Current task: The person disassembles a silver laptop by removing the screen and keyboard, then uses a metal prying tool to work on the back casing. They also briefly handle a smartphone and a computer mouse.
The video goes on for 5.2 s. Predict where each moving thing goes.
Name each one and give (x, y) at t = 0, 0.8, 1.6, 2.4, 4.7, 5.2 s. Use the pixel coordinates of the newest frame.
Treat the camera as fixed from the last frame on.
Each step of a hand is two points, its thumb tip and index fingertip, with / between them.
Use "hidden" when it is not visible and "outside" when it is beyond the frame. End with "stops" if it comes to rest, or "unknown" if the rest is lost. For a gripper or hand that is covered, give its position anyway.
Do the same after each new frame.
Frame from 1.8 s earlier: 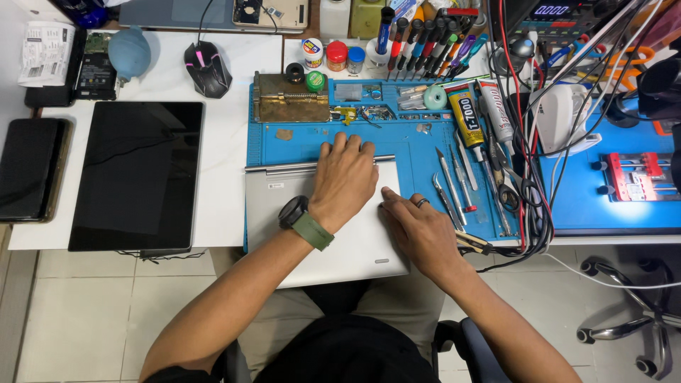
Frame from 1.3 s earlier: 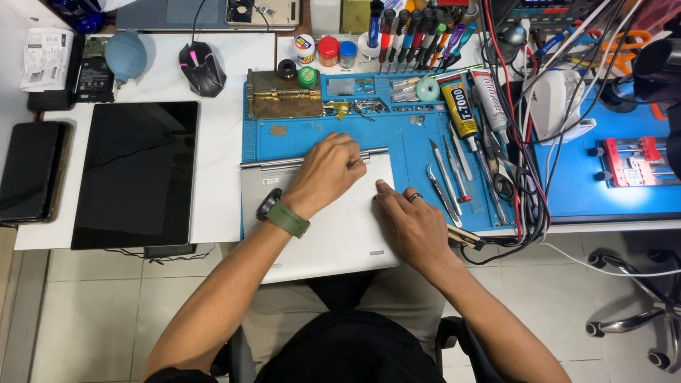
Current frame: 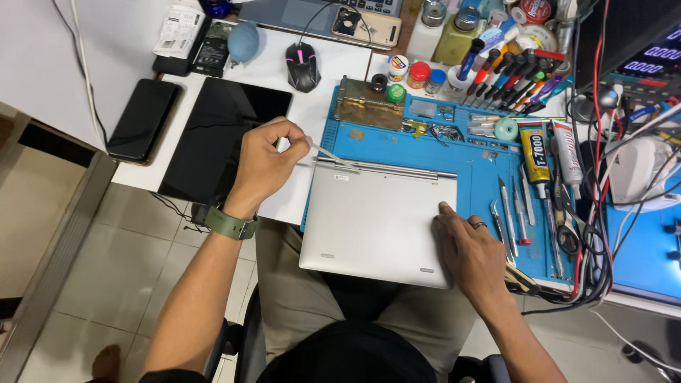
thin grey rubber strip: (332, 157) (286, 140) (356, 138) (363, 149) (269, 284) (296, 265)
cream-handled utility knife: (517, 278) hidden (522, 203) stops
left hand: (305, 149)/(309, 155) (248, 128)/(248, 140) (278, 108)/(308, 123) (346, 143)/(356, 136) (269, 282)/(278, 273) (294, 268)/(303, 262)
right hand: (443, 228)/(442, 228) (499, 197)/(497, 181) (369, 161)/(368, 158) (371, 165)/(363, 162) outside/(26, 376) unknown

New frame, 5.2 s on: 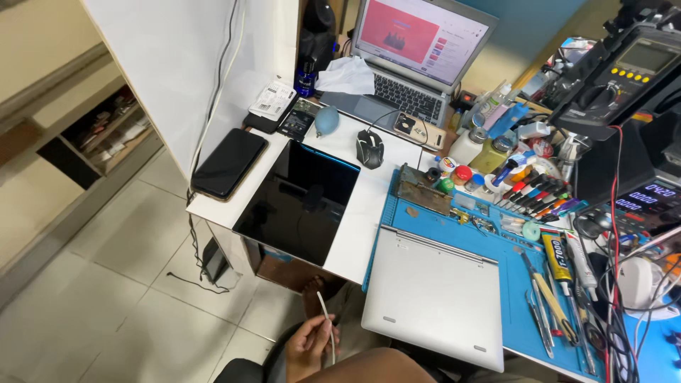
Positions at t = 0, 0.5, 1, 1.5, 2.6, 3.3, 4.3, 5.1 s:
silver laptop: (436, 298) (436, 298) (436, 298) (436, 298) (430, 299) (448, 304) stops
thin grey rubber strip: (330, 326) (307, 296) (473, 305) (478, 251) (385, 199) (441, 209) stops
left hand: (329, 328)/(335, 324) (298, 277)/(309, 262) (428, 301)/(441, 292) (429, 275)/(432, 257) (387, 318)/(373, 313) (400, 323)/(389, 320) (386, 321)/(365, 308) (464, 346)/(446, 290)

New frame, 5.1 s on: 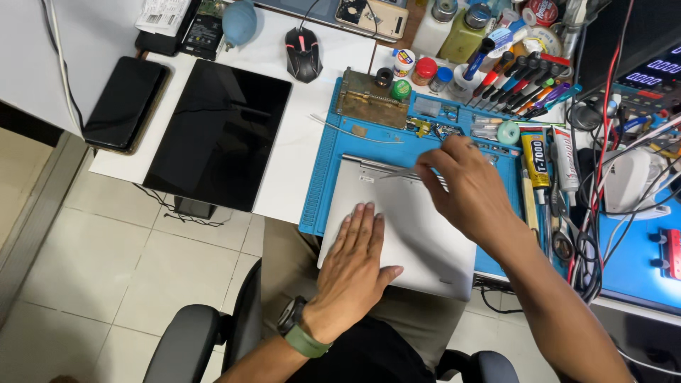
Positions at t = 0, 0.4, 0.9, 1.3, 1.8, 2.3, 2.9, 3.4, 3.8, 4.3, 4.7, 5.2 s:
precision screwdriver with red cap: (410, 174) (381, 162) (380, 162) (365, 164) (365, 165) (368, 161) (375, 158) (407, 155) (440, 175) (434, 172) (422, 173) (422, 173)
left hand: (403, 273)/(382, 220) (404, 275)/(382, 222) (405, 275)/(382, 222) (402, 276)/(384, 221) (402, 276)/(385, 222) (365, 210)/(365, 195) (359, 175)/(370, 157) (352, 177)/(376, 160) (352, 178)/(377, 171) (395, 157)/(421, 138) (403, 156)/(411, 144) (399, 211)/(405, 185)
right hand: (425, 174)/(425, 169) (391, 158)/(399, 158) (389, 157)/(399, 158) (364, 149)/(366, 152) (374, 158)/(347, 146) (358, 150)/(362, 149) (369, 154)/(372, 149) (420, 155)/(410, 156) (454, 175)/(444, 173) (449, 172)/(439, 166) (433, 169)/(419, 148) (427, 162)/(420, 158)

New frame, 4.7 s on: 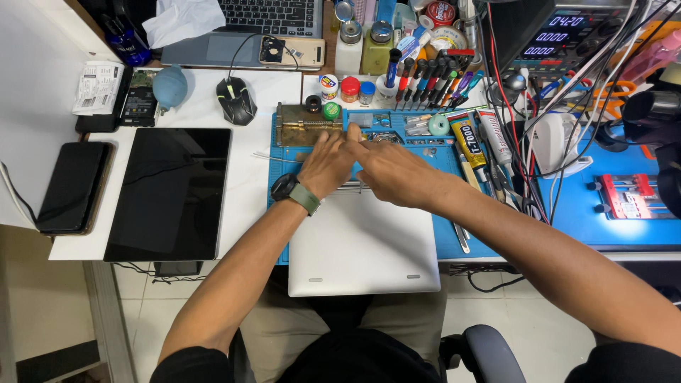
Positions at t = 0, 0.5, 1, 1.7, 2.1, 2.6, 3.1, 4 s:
left hand: (348, 170)/(352, 157) (351, 222)/(350, 197) (396, 292)/(378, 246) (397, 292)/(378, 246) (394, 294)/(377, 245) (392, 293)/(376, 247) (340, 198)/(344, 182) (363, 183)/(372, 182)
right hand: (367, 177)/(351, 161) (362, 171)/(356, 169) (359, 175)/(350, 173) (362, 175)/(357, 173) (342, 180)/(343, 167) (362, 179)/(358, 168) (352, 179)/(352, 163) unknown

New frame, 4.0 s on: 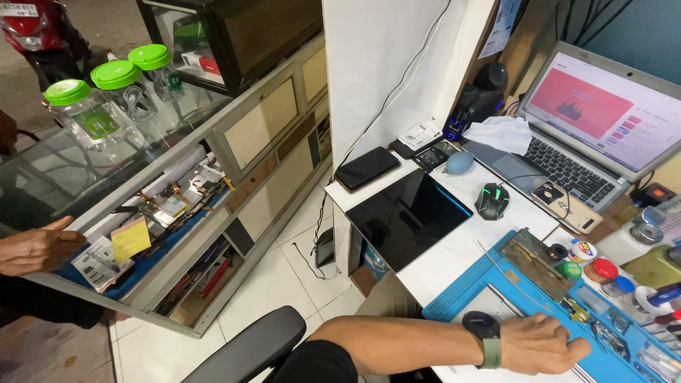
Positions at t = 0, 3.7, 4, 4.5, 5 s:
silver laptop: (511, 349) (289, 297) (295, 290) (358, 293) (454, 367)
left hand: (559, 347)/(572, 355) (246, 347)/(253, 317) (258, 342)/(264, 310) (312, 334)/(316, 302) outside/(404, 362)

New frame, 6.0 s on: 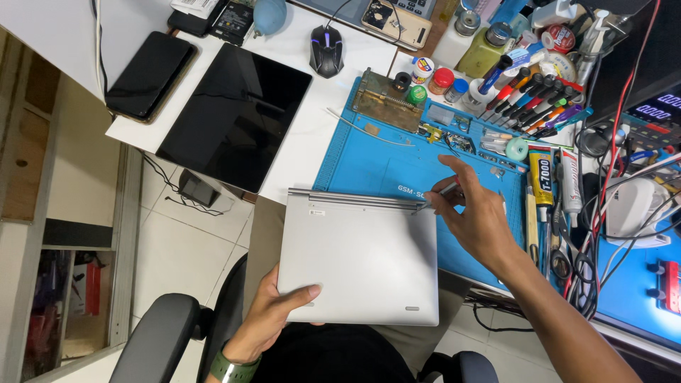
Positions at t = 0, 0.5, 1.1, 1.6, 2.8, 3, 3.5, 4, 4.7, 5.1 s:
silver laptop: (360, 256) (361, 257) (365, 258) (395, 256) (387, 238) stops
precision screwdriver with red cap: (444, 191) (437, 193) (419, 207) (458, 210) (470, 198) (472, 195) (478, 210) (531, 225) hidden hidden
left hand: (320, 294)/(318, 269) (321, 294)/(319, 270) (317, 293)/(316, 263) (342, 285)/(347, 259) (342, 253)/(336, 246) (344, 244)/(305, 230) (440, 210)/(468, 200) (442, 194)/(464, 200) (375, 157)/(385, 147) (297, 231)/(292, 218)
right hand: (431, 204)/(443, 166) (427, 209)/(431, 179) (420, 212)/(446, 216) (450, 186)/(450, 184) (476, 185)/(483, 197) (478, 193)/(482, 192) (493, 215)/(484, 212) (553, 237)/(549, 233) (437, 118)/(432, 112) (299, 60)/(316, 28)

